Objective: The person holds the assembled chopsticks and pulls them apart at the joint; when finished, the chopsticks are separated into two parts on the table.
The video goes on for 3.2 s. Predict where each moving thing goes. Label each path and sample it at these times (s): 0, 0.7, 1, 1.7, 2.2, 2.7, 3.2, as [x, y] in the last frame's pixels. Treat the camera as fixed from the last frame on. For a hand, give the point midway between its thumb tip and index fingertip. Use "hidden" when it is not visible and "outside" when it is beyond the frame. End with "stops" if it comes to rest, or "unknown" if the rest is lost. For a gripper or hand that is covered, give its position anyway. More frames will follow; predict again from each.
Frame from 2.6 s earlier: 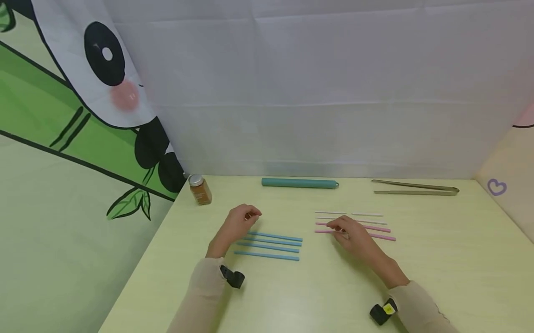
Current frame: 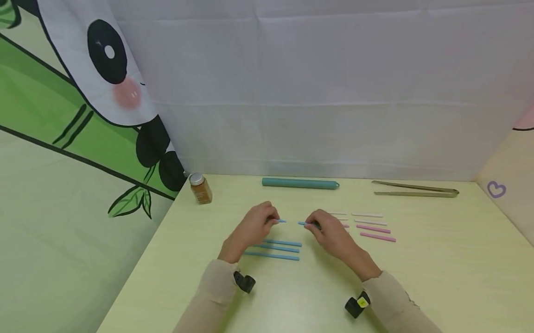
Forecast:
blue chopstick tip half: [272, 221] [280, 223] [314, 235] [333, 237] [336, 237] [338, 230] [338, 230]
blue chopstick handle half: [314, 225] [375, 226] [381, 235] [384, 240] [383, 239] [393, 229] [393, 229]
left hand: [269, 220] [279, 223] [308, 233] [328, 236] [330, 235] [333, 226] [301, 217]
right hand: [301, 225] [360, 227] [368, 235] [369, 240] [369, 239] [367, 228] [339, 222]

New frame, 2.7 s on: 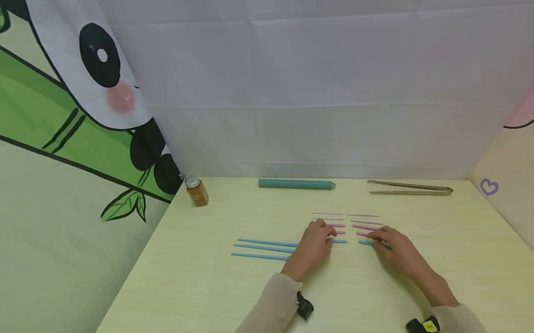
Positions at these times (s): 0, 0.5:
left hand: [326, 237] [293, 226]
right hand: [361, 239] [331, 232]

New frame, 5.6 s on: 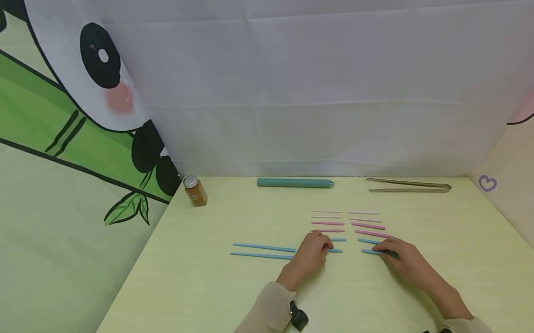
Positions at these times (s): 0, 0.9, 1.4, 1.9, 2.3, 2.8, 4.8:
blue chopstick tip half: [328, 251] [330, 253] [343, 246] stops
blue chopstick handle half: [380, 253] [381, 255] [386, 243] stops
blue chopstick tip half: [249, 246] [249, 246] [249, 246] [249, 246] [249, 246] [265, 235] hidden
blue chopstick handle half: [280, 249] [280, 249] [280, 249] [280, 249] [280, 249] [288, 239] [313, 227]
left hand: [322, 248] [325, 248] [315, 237] [264, 222] [251, 229] [256, 236] unknown
right hand: [367, 252] [369, 253] [359, 247] [322, 235] [300, 231] [288, 240] [301, 227]

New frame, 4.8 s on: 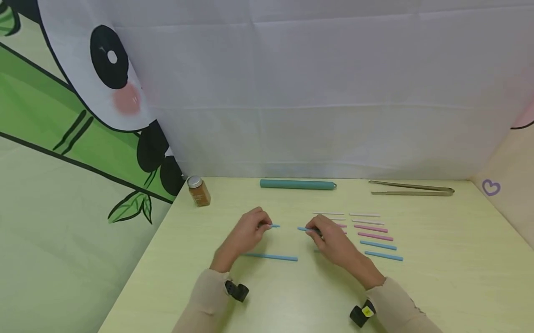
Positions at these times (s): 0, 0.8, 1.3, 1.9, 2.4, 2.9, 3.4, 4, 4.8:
blue chopstick tip half: hidden [279, 236] [323, 257] [342, 264] [342, 264] [337, 266] stops
blue chopstick handle half: [314, 231] [383, 243] [387, 264] [390, 269] stops
right hand: [302, 231] [368, 244] [370, 262] [372, 267] [372, 266] [368, 261] [329, 249] [287, 246] [277, 255]

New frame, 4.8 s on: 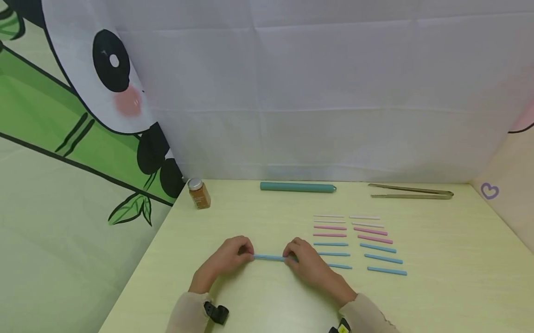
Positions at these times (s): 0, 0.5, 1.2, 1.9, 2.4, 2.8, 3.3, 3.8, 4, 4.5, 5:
blue chopstick tip half: [251, 256] [264, 250] [279, 248] [289, 245] [293, 245] [296, 247] [299, 248] [242, 222] [254, 231] [321, 265] hidden
blue chopstick handle half: [282, 259] [295, 250] [309, 251] [319, 251] [323, 253] [327, 255] [329, 256] [396, 245] [400, 253] [392, 276] hidden
left hand: [246, 254] [266, 251] [281, 249] [289, 248] [293, 249] [296, 250] [299, 251] [237, 226] [249, 235] [308, 266] unknown
right hand: [277, 257] [281, 251] [295, 251] [306, 252] [310, 252] [315, 254] [319, 255] [385, 246] [388, 253] [383, 275] unknown

